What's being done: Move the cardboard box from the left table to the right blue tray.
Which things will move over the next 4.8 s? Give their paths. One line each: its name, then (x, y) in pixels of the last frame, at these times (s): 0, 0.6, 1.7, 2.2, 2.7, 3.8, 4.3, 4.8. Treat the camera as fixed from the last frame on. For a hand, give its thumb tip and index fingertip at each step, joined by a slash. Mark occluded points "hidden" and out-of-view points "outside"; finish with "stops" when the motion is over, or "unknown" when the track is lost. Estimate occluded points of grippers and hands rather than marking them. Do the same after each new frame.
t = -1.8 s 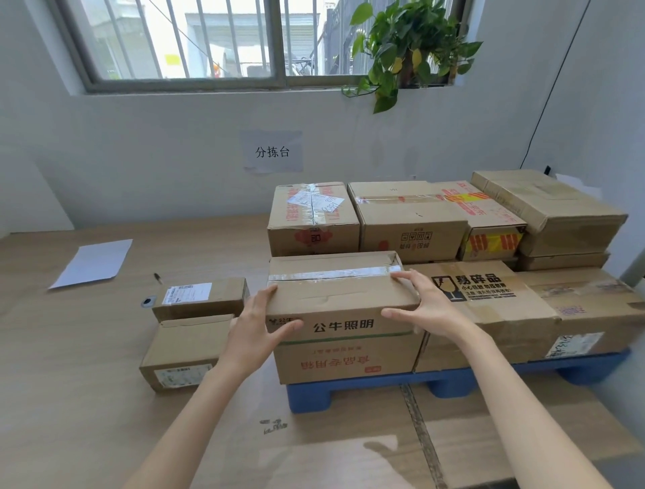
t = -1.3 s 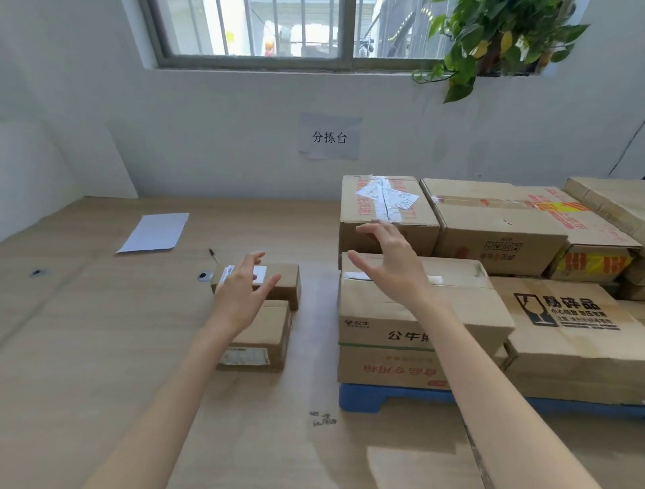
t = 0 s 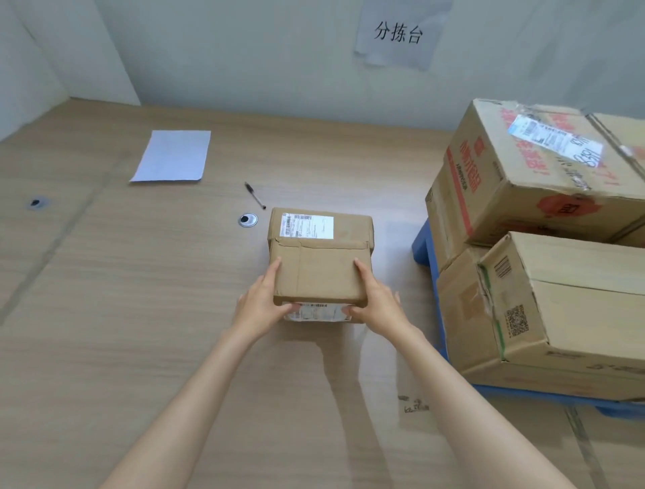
small cardboard box with side label: (321, 279) (465, 53) outside outside outside outside outside outside
left hand: (298, 304)/(276, 256) (393, 46)/outside outside outside outside outside outside (514, 197)/(483, 177)
right hand: (344, 305)/(359, 256) (515, 67)/outside outside outside outside outside outside outside

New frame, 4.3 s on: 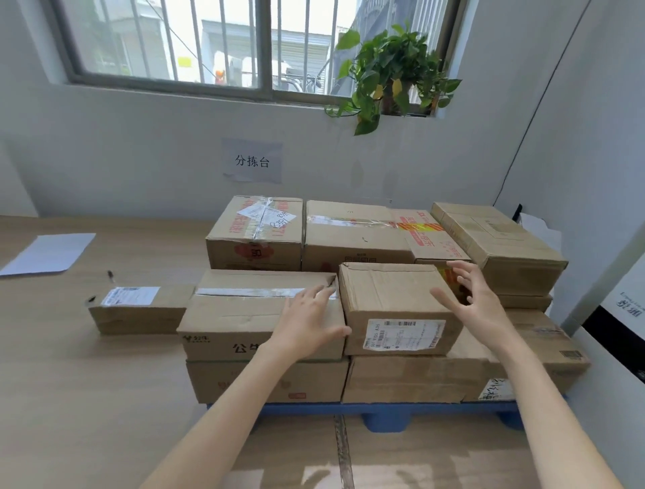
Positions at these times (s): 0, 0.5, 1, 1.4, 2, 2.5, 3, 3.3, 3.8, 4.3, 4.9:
long cardboard box with top label: (141, 309) (141, 309) (141, 309) (136, 300) (130, 279) (93, 182) (180, 137) (308, 152) (520, 189) (564, 255) (528, 308)
left hand: (349, 324)/(334, 282) (147, 238)/(143, 230) (75, 275)/(67, 269) (105, 319)/(91, 295) (104, 296)/(83, 271) (68, 193)/(28, 160) (146, 142)/(107, 100) (272, 156)/(237, 115) (477, 193)/(444, 158) (529, 257)/(501, 234) (498, 308)/(473, 271)
right hand: (431, 290)/(446, 262) (198, 211)/(203, 188) (137, 258)/(154, 243) (154, 313)/(187, 281) (159, 293)/(181, 261) (137, 196)/(163, 168) (229, 150)/(257, 119) (353, 162)/(379, 127) (564, 196)/(592, 156) (610, 263)/(629, 225) (565, 319)/(578, 283)

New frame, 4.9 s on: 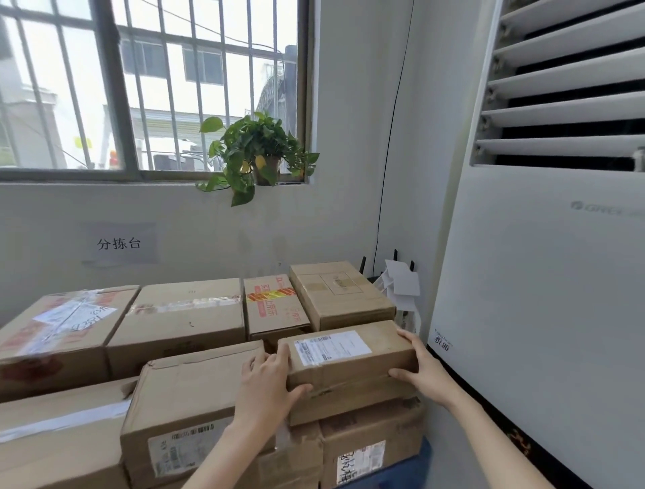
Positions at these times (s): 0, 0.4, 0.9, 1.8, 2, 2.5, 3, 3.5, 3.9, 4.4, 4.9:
long cardboard box with top label: (348, 368) (347, 372) (348, 372) (349, 376) stops
left hand: (315, 377)/(291, 341) (319, 379)/(295, 342) (321, 378)/(301, 339) (319, 382)/(303, 353) (320, 388)/(302, 354) (325, 389)/(306, 357) (325, 377)/(306, 355) (345, 394)/(340, 347) (337, 394)/(338, 349) (336, 364)/(325, 327) (277, 326)/(273, 303)
right hand: (386, 371)/(394, 329) (384, 378)/(392, 338) (382, 379)/(392, 340) (385, 382)/(396, 344) (385, 385)/(399, 348) (387, 393)/(400, 354) (391, 349)/(396, 346) (430, 397)/(417, 376) (401, 436)/(405, 392) (420, 399)/(413, 354) (359, 313)/(355, 290)

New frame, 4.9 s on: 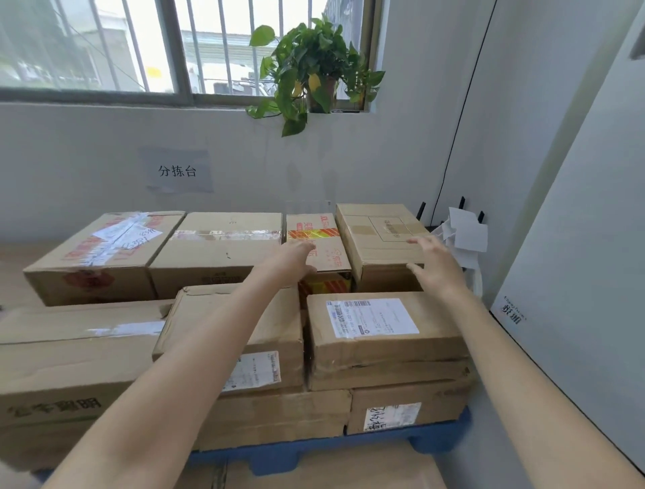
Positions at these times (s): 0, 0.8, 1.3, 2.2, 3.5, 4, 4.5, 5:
taped cardboard box with black Chinese lettering: (76, 361) (76, 361) (76, 361) (76, 361) (76, 361) (51, 365) (105, 361) (105, 361)
left hand: (314, 269)/(313, 243) (317, 257)/(307, 233) (283, 268)/(279, 247) (275, 266)/(266, 247) (17, 326)/(6, 301) outside outside/(7, 274) (37, 277)/(54, 266)
right hand: (410, 265)/(409, 238) (363, 272)/(366, 228) (325, 365)/(303, 292) (286, 348)/(283, 279) (92, 356)/(118, 294) (81, 371)/(118, 322) (120, 305)/(145, 271) (177, 273)/(177, 254)

